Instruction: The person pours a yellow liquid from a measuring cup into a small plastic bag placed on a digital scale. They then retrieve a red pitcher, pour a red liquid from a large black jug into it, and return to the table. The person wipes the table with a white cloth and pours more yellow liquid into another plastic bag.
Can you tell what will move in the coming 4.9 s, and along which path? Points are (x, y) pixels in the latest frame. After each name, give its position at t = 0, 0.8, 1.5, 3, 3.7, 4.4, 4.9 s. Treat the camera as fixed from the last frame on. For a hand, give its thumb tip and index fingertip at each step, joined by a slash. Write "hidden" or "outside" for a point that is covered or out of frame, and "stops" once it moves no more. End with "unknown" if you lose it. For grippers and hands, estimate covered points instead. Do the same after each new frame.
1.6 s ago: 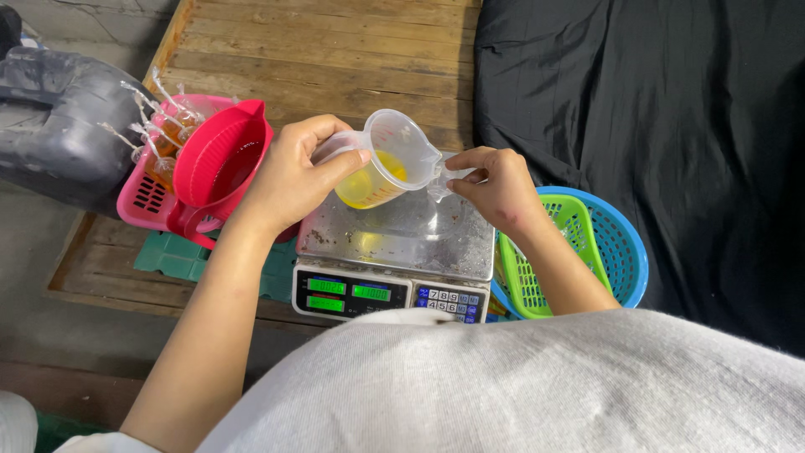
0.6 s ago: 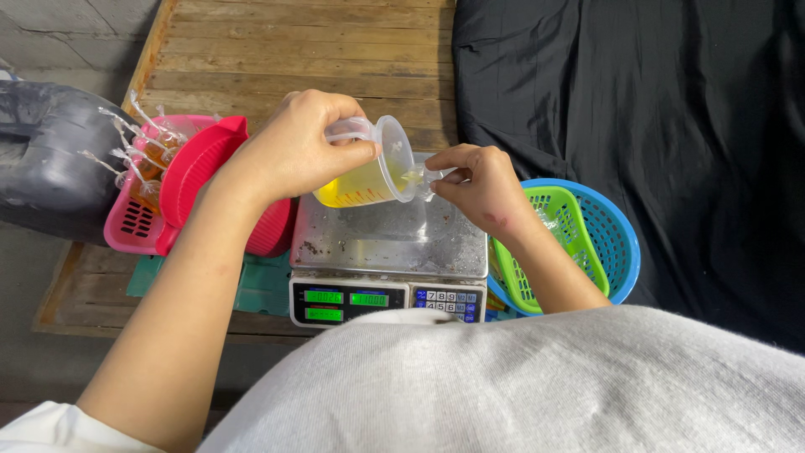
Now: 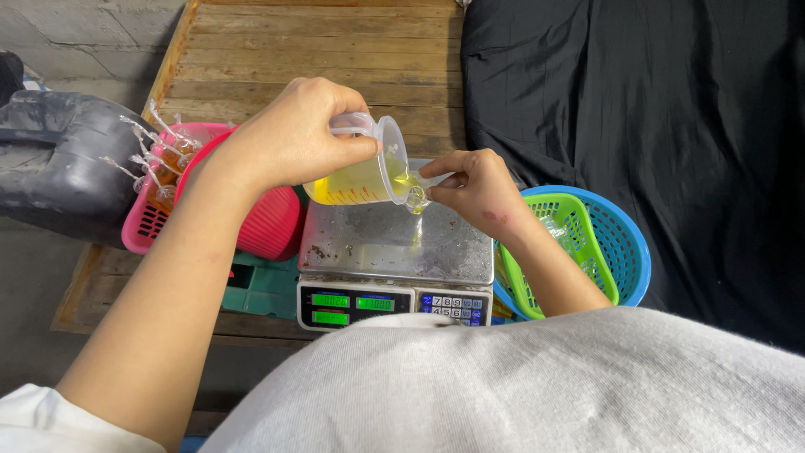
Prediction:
clear plastic measuring cup: (361, 167) (353, 172) (350, 176) (407, 183) (410, 183) (409, 186) (391, 188)
small clear plastic bag: (418, 201) (408, 219) (404, 224) (402, 226) (393, 232) stops
left hand: (370, 148)/(363, 128) (363, 143)/(355, 121) (364, 148)/(357, 122) (393, 191)/(385, 172) (388, 201)/(376, 178) (390, 211)/(386, 186) (385, 216)/(382, 191)
right hand: (431, 194)/(423, 173) (422, 200)/(413, 182) (411, 209)/(403, 191) (407, 212)/(399, 193) (400, 211)/(395, 195) (402, 211)/(397, 197) (406, 213)/(403, 200)

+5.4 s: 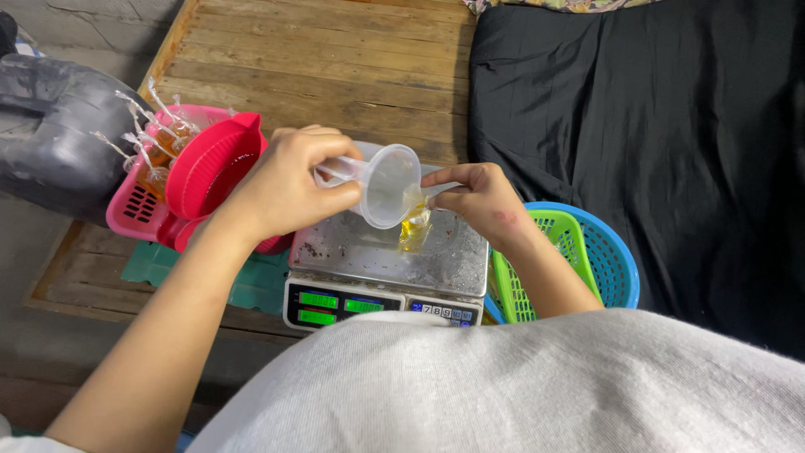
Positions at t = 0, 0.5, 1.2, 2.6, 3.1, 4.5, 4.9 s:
clear plastic measuring cup: (380, 185) (350, 189) (374, 191) stops
small clear plastic bag: (415, 223) (428, 220) (444, 226) (458, 232) (467, 216) stops
left hand: (356, 190)/(355, 169) (339, 195)/(343, 196) (409, 230)/(420, 233) (455, 203)/(443, 200) (467, 188)/(462, 182) (472, 176)/(468, 175) (470, 179)/(465, 171)
right hand: (433, 206)/(424, 187) (453, 203)/(444, 183) (469, 218)/(463, 201) (471, 212)/(477, 202) (484, 191)/(489, 186) (497, 175)/(481, 171) (497, 182)/(481, 175)

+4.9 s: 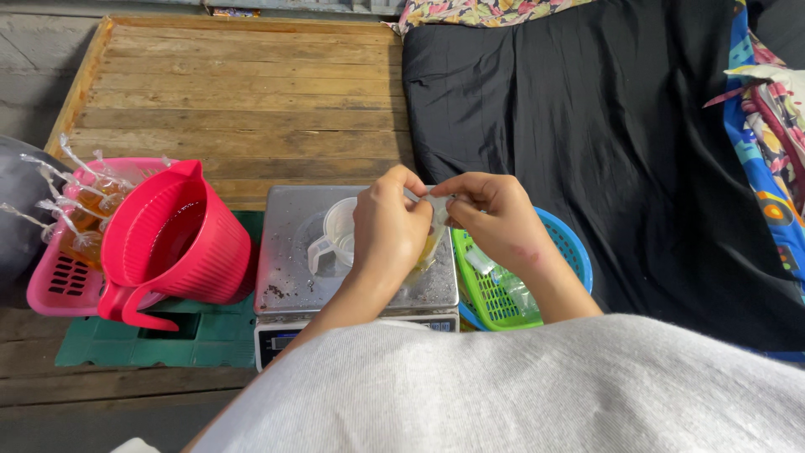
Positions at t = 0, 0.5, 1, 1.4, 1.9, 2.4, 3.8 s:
small clear plastic bag: (433, 233) (428, 229) (427, 230) (421, 233) (424, 239) (420, 233) (429, 198)
left hand: (426, 201)/(420, 194) (416, 195)/(411, 190) (417, 187)/(419, 175) (427, 204)/(433, 191) (425, 228)/(421, 224) (431, 228)/(419, 202) (430, 135)/(436, 166)
right hand: (452, 201)/(435, 195) (457, 203)/(450, 190) (455, 186)/(447, 185) (456, 190)/(447, 190) (444, 197)/(443, 194) (455, 187)/(446, 185) (440, 172)/(424, 190)

